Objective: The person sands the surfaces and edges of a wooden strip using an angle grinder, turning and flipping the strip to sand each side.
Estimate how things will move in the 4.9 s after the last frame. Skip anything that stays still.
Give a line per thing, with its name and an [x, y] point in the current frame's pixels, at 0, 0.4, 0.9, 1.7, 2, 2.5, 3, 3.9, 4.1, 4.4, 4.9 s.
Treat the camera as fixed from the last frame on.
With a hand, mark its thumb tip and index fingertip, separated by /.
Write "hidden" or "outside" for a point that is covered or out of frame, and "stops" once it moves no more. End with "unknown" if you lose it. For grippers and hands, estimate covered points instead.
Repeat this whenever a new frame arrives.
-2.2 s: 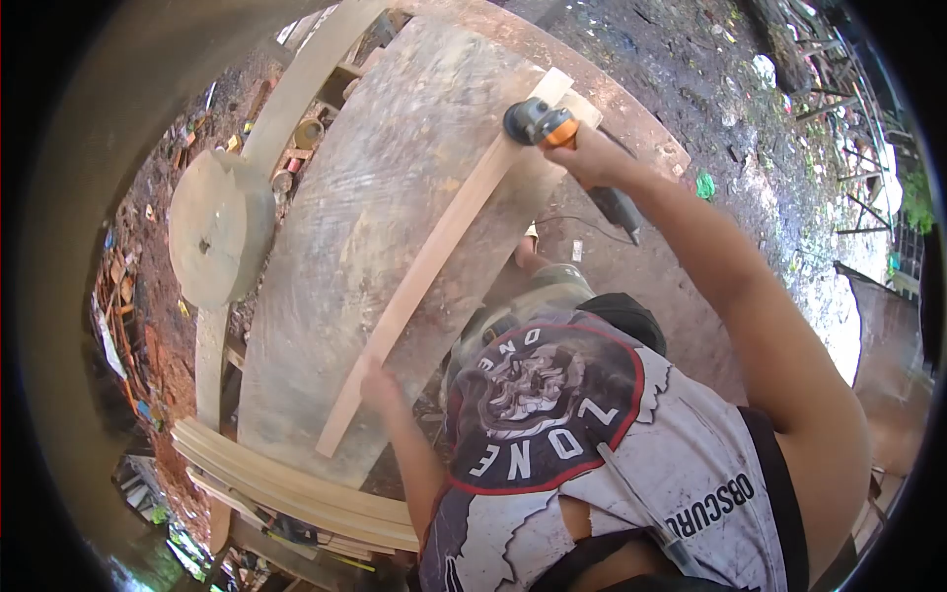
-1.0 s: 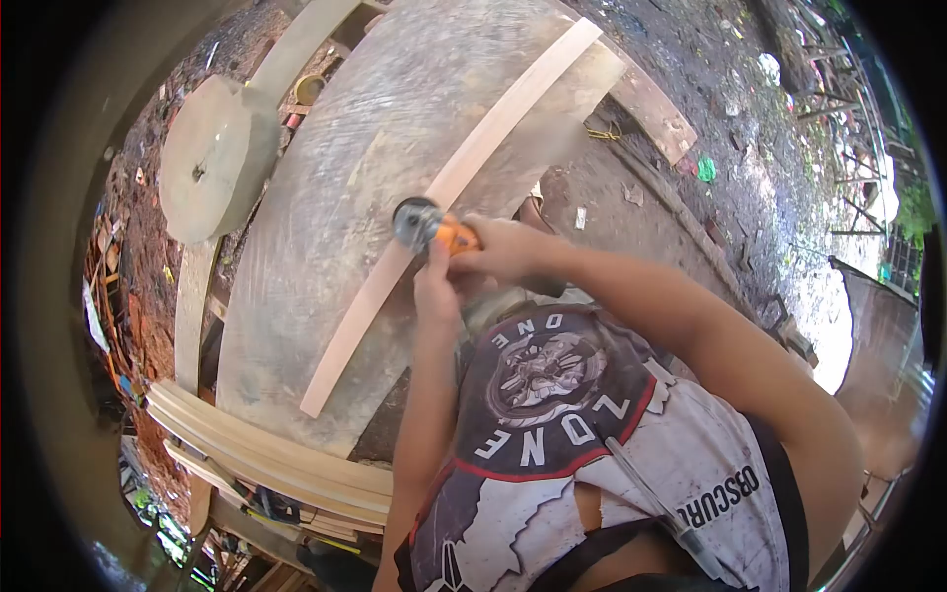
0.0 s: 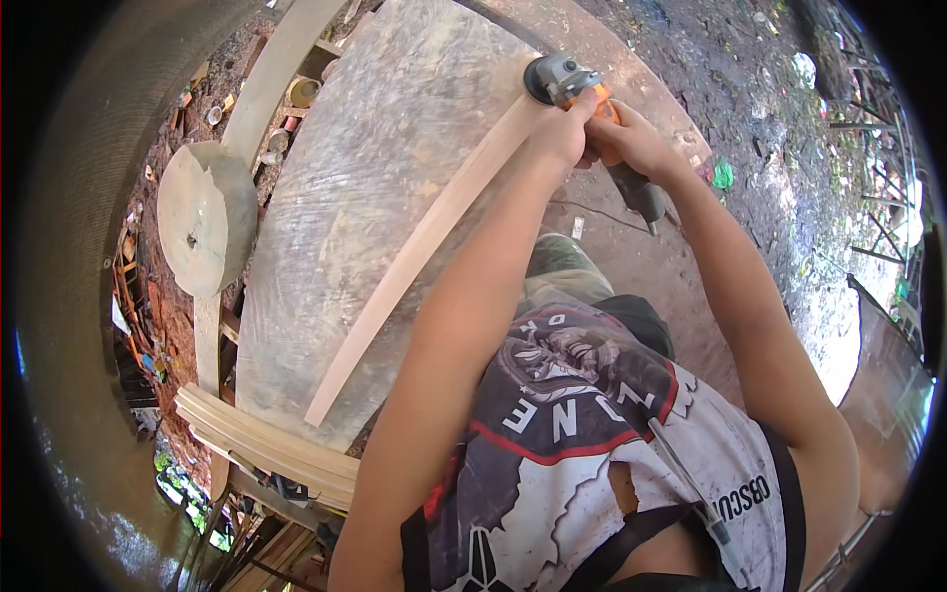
orange and black angle grinder: [598, 115] [553, 176] [612, 123] [385, 361] [339, 411] [333, 415] [466, 258] [675, 106] [688, 125] [628, 154] [451, 289]
left hand: [590, 91]/[597, 126] [546, 155]/[558, 173] [610, 97]/[609, 115] [365, 368]/[391, 355] [326, 417]/[338, 401] [319, 423]/[331, 403] [379, 330]/[379, 330] [412, 298]/[399, 292] [413, 303]/[398, 295] [393, 309]/[378, 304] [324, 392]/[339, 386]
right hand: [584, 121]/[581, 122] [543, 185]/[556, 176] [598, 122]/[593, 126] [385, 377]/[394, 350] [339, 430]/[341, 399] [336, 436]/[338, 407] [445, 282]/[465, 245] [657, 107]/[655, 107] [681, 113]/[673, 111] [606, 162]/[607, 152] [453, 320]/[455, 291]

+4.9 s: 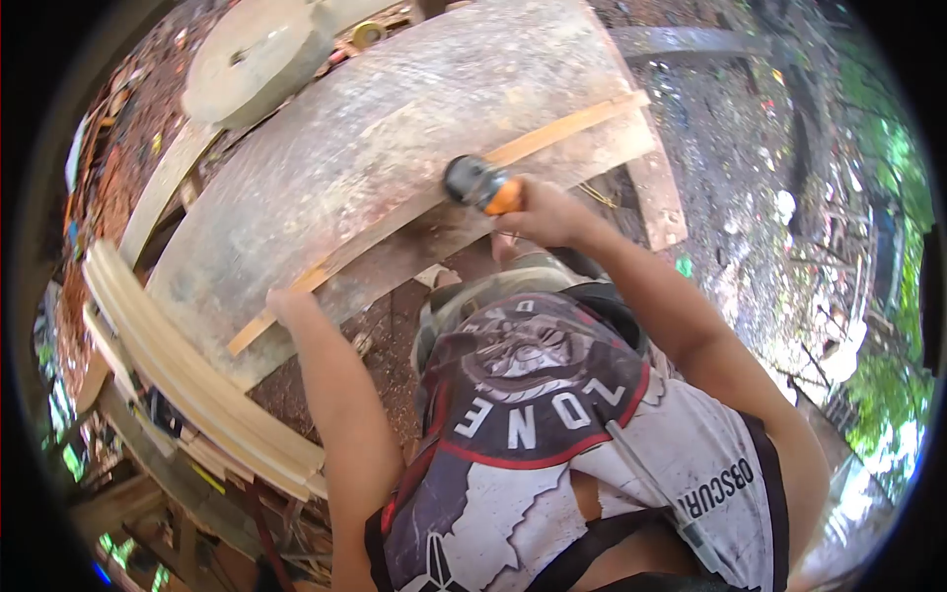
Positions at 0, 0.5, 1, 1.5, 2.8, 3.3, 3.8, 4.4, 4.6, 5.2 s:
orange and black angle grinder: [511, 198] [622, 157] [675, 136] [563, 179] [669, 139] [650, 145] [643, 150] [594, 167] [521, 199] [419, 247]
long pale wooden strip: [425, 200] [447, 201] [445, 209] [439, 206] [436, 212] [434, 205] [442, 205] [443, 206] [431, 211] [422, 205]
left hand: [270, 289]/[288, 294] [285, 274]/[291, 290] [290, 277]/[291, 292] [280, 287]/[291, 290] [302, 302]/[289, 301] [301, 297]/[292, 301] [296, 302]/[285, 304] [298, 288]/[296, 298] [287, 285]/[297, 294] [283, 285]/[298, 290]
right hand: [504, 225]/[506, 207] [600, 168]/[604, 157] [655, 127]/[659, 131] [543, 186]/[554, 179] [649, 140]/[654, 136] [626, 140]/[632, 140] [626, 149]/[632, 141] [567, 168]/[574, 168] [500, 210]/[526, 193] [412, 266]/[441, 239]

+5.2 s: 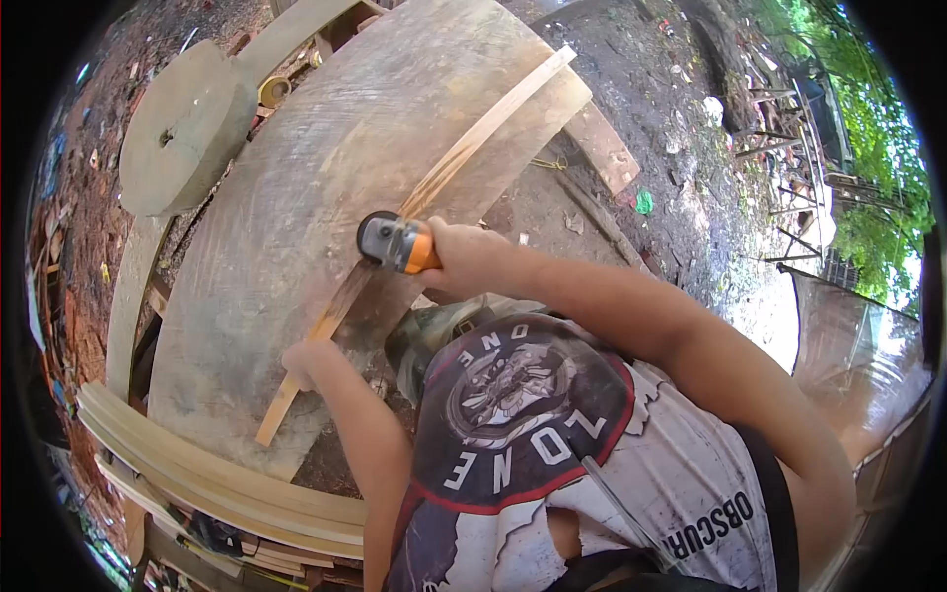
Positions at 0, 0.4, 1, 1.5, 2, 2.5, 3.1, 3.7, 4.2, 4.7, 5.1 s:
orange and black angle grinder: [426, 252] [512, 159] [590, 83] [588, 90] [455, 238] [499, 244] [583, 180] [509, 133] [342, 237] [228, 389] [208, 412]
long pale wooden strip: [400, 222] [405, 220] [419, 206] [392, 228] [360, 278] [357, 286] [353, 216] [341, 216] [309, 260] [282, 307] [285, 300]
left hand: [293, 350]/[309, 350] [292, 355]/[304, 355] [290, 351]/[304, 356] [286, 350]/[304, 351] [381, 329]/[385, 333] [314, 367]/[300, 364] [303, 326]/[281, 304] [291, 306]/[274, 301] [258, 407]/[250, 405] [254, 419]/[226, 412] [259, 415]/[230, 409]
right hand: [427, 272]/[444, 237] [499, 176]/[515, 153] [574, 93]/[576, 88] [572, 83]/[566, 86] [437, 253]/[446, 234] [482, 242]/[482, 222] [585, 167]/[568, 158] [503, 117]/[487, 126] [318, 240]/[324, 228] [217, 411]/[228, 389] [201, 441]/[216, 417]

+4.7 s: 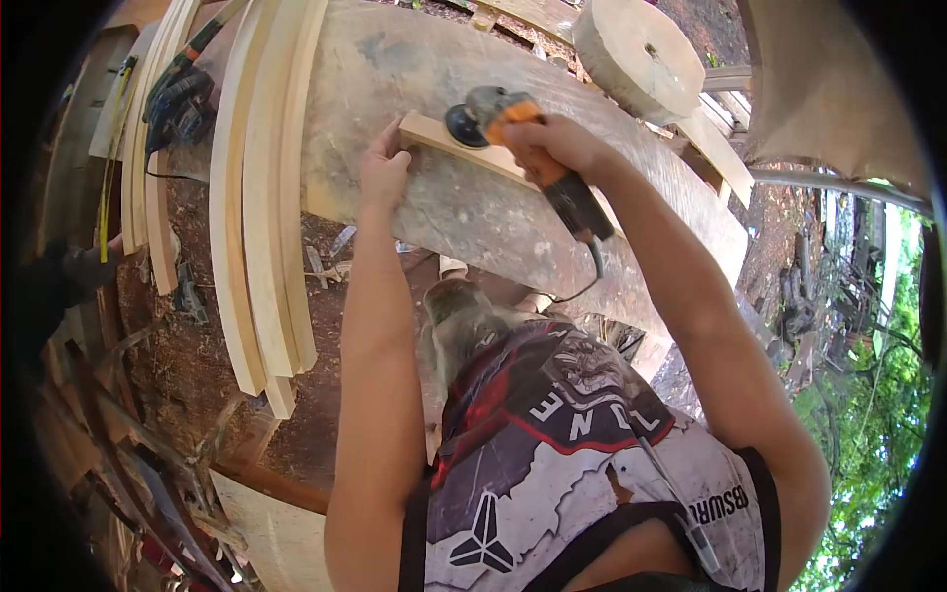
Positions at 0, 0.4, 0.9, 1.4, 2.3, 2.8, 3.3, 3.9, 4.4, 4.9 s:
orange and black angle grinder: [533, 148] [482, 110] [643, 208] [723, 298] [670, 303] [722, 347] [729, 368] [719, 343] [665, 287] [708, 329]
long pale wooden strip: [570, 192] [572, 193] [577, 200] [601, 220] [580, 229] [580, 233] [574, 220] [598, 196] [560, 221] [556, 235]
left hand: [405, 156]/[401, 116] [398, 160]/[394, 119] [412, 162]/[408, 117] [475, 149]/[462, 107] [548, 202]/[557, 189] [542, 200]/[552, 188] [535, 188]/[544, 173] [618, 211]/[626, 199] [597, 198]/[581, 197] [596, 181]/[564, 187]
right hand: [507, 130]/[508, 141] [437, 91]/[454, 115] [620, 184]/[619, 202] [719, 285]/[716, 293] [662, 308]/[665, 304] [720, 340]/[716, 341] [736, 356]/[729, 360] [719, 333]/[715, 331] [661, 293]/[659, 291] [704, 322]/[703, 317]

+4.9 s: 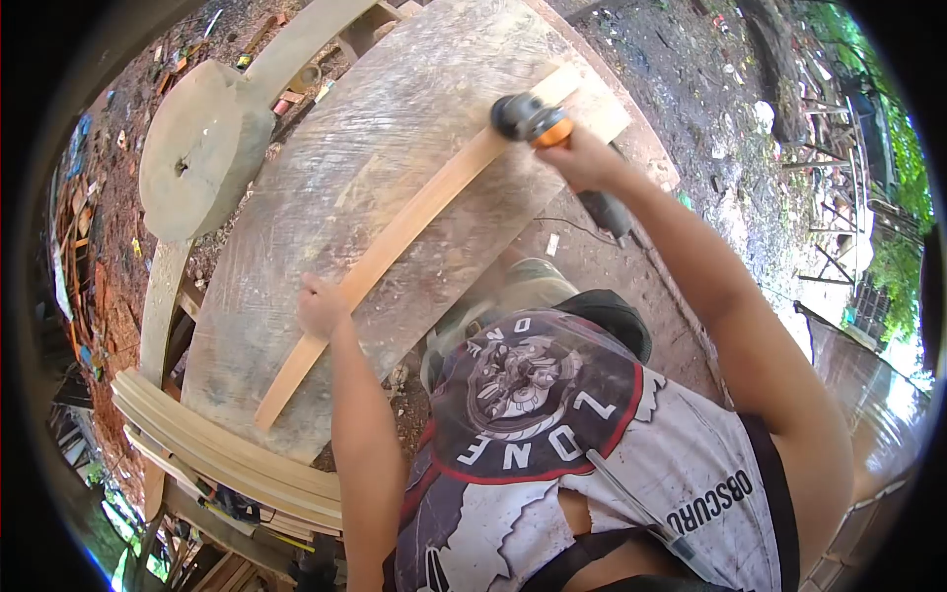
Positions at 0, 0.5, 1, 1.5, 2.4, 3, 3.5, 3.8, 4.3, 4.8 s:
orange and black angle grinder: [559, 145] [600, 104] [460, 230] [364, 315] [579, 160] [624, 118] [615, 107] [631, 112] [520, 212] [411, 298]
long pale wooden strip: [410, 221] [398, 240] [390, 217] stops
left hand: [306, 273]/[315, 293] [309, 273]/[317, 285] [406, 273]/[422, 278] [336, 324]/[372, 307] [563, 141]/[574, 159] [615, 95]/[615, 118] [601, 82]/[606, 101] [624, 87]/[621, 107] [493, 203]/[517, 214] [377, 306]/[411, 289]
right hand: [538, 156]/[538, 142] [578, 100]/[571, 100] [443, 248]/[444, 235] [357, 339]/[370, 306] [573, 168]/[565, 162] [614, 122]/[599, 125] [610, 109]/[596, 112] [623, 112]/[607, 113] [511, 225]/[509, 208] [410, 319]/[419, 282]

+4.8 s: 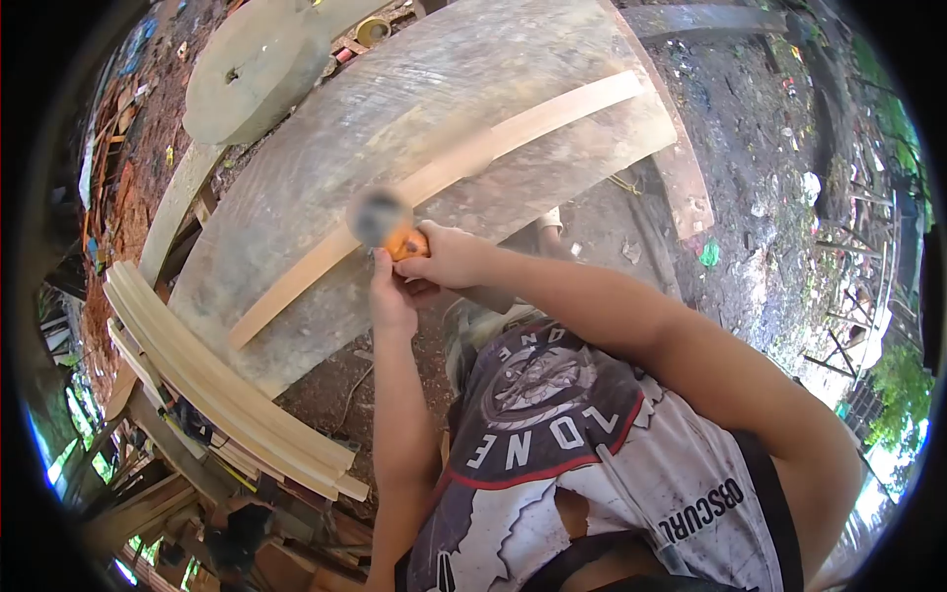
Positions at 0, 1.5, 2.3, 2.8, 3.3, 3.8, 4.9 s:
orange and black angle grinder: [413, 249] [487, 188] [352, 272] [613, 142] [634, 137] [431, 266] [438, 259]
long pale wooden strip: [425, 182] [425, 182] [425, 182] [435, 177] [446, 179] [392, 224] [392, 224]
left hand: [377, 247]/[416, 242] [461, 171]/[494, 182] [318, 282]/[346, 278] [345, 264]/[326, 247] [403, 234]/[383, 232] [417, 261]/[446, 268] [425, 255]/[454, 251]
right hand: [405, 266]/[426, 237] [474, 197]/[477, 190] [344, 290]/[364, 264] [603, 141]/[604, 139] [627, 136]/[624, 143] [429, 269]/[437, 258] [428, 271]/[438, 257]

